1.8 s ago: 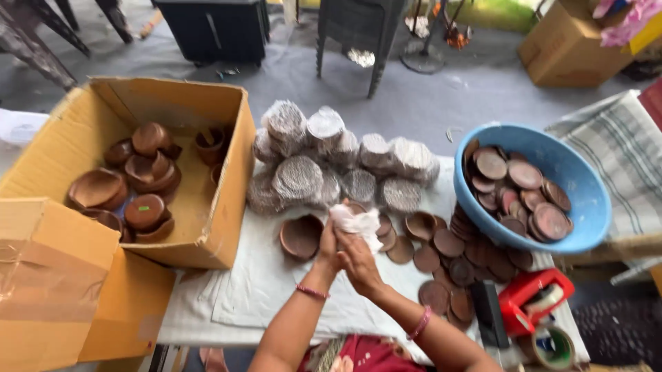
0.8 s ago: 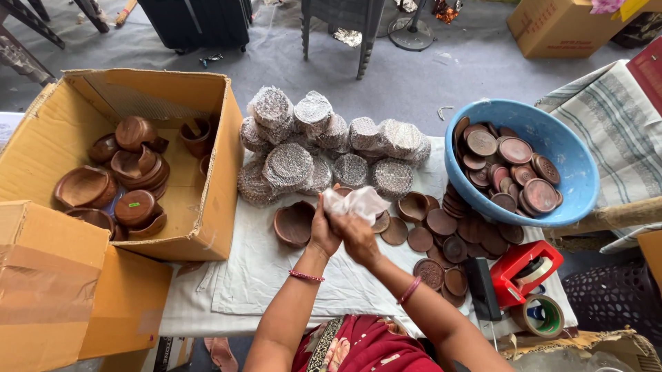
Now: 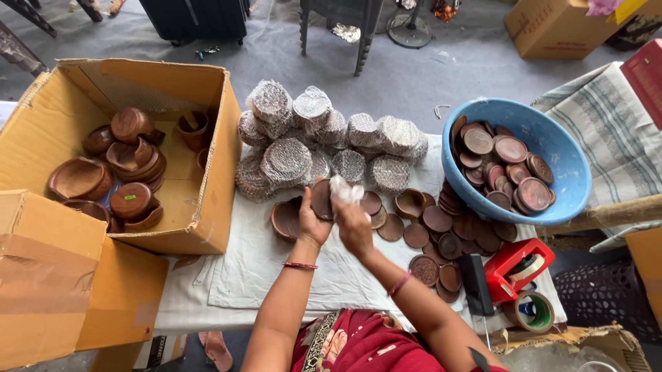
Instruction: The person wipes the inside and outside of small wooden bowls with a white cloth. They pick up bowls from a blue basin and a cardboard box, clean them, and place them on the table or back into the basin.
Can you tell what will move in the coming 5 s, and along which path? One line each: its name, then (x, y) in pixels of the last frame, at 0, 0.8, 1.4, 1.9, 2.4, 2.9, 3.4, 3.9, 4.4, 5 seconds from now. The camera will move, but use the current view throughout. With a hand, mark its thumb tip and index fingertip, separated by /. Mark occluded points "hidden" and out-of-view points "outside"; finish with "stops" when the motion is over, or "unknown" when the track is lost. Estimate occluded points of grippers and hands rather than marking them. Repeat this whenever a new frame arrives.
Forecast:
white cloth: (345, 191) (338, 208) (358, 191) (344, 205) (343, 212) (334, 183) (343, 189) (313, 213) (325, 206) (336, 189)
dark brown wooden coaster: (324, 199) (333, 196) (340, 215) (333, 199) (328, 211) (323, 209) (322, 205) (320, 201) (322, 205) (324, 210)
left hand: (309, 187)/(329, 177) (315, 192)/(333, 184) (324, 201)/(342, 192) (316, 191)/(332, 185) (313, 198)/(324, 196) (309, 189)/(331, 187) (319, 191)/(340, 187) (302, 190)/(325, 197) (316, 195)/(339, 193) (321, 196)/(338, 189)
right hand: (337, 215)/(331, 200) (336, 225)/(330, 215) (354, 216)/(348, 206) (339, 225)/(331, 214) (333, 198)/(341, 186) (322, 209)/(322, 190) (326, 210)/(334, 189) (316, 225)/(315, 209) (329, 198)/(331, 180) (333, 200)/(335, 182)

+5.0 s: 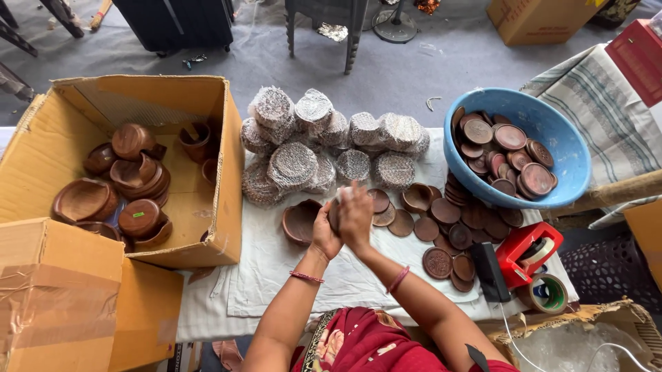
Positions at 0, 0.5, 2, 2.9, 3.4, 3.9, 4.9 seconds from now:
white cloth: (344, 194) (350, 200) (378, 213) (452, 192) (418, 198) (364, 189) (356, 211)
dark brown wooden coaster: (334, 216) (327, 211) (305, 218) stops
light brown wooden coaster: (385, 215) (385, 215) (352, 230) (353, 216) (353, 219) (360, 213) (345, 195)
left hand: (330, 203)/(347, 194) (315, 202)/(342, 199) (351, 231)/(351, 227) (346, 211)/(350, 206) (344, 209)/(350, 205) (353, 204)/(369, 202) (324, 191)/(341, 190)
right hand: (342, 206)/(343, 187) (325, 222)/(330, 199) (372, 197)/(369, 190) (443, 162)/(453, 152) (433, 171)/(442, 162) (368, 199)/(374, 187) (334, 220)/(338, 197)

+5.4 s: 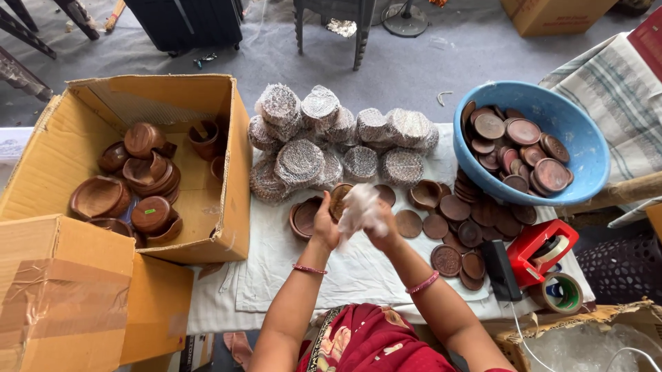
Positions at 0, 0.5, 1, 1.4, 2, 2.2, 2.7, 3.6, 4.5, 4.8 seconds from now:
white cloth: (361, 210) (352, 193) (336, 213) (344, 196) (350, 217) (369, 196) (377, 220) (349, 205) (360, 215) (354, 226)
light brown wooden coaster: (342, 202) (350, 218) (350, 199) (353, 202) (353, 203) (360, 216) (381, 204) (347, 224) (352, 223) (356, 219)
left hand: (324, 192)/(346, 188) (340, 201)/(359, 197) (327, 195)/(346, 188) (331, 196)/(354, 190) (325, 192)/(350, 187) (346, 197)/(368, 192) (358, 198)/(378, 186) (329, 201)/(356, 197) (338, 214)/(340, 213) (337, 214)/(340, 211)
right hand: (354, 217)/(349, 209) (357, 195)/(365, 175) (340, 230)/(339, 205) (344, 213)/(349, 192) (354, 235)/(348, 218) (371, 213)/(370, 193) (382, 240)/(375, 224) (354, 221)/(352, 203) (367, 231)/(360, 217) (358, 244)/(350, 234)

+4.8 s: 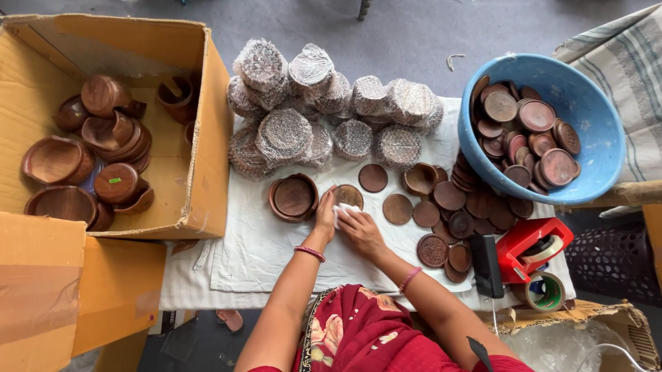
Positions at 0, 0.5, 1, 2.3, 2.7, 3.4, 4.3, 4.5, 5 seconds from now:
white cloth: (344, 211) (344, 203) (344, 205) (355, 192) (353, 209) (349, 191) (354, 214) (347, 188) (347, 187)
right hand: (347, 231)/(339, 220) (346, 222)/(337, 212) (346, 224)/(338, 213) (361, 207)/(352, 194) (358, 221)/(350, 211) (356, 204)/(346, 192) (357, 228)/(353, 220) (352, 205)/(343, 190) (351, 205)/(344, 191)

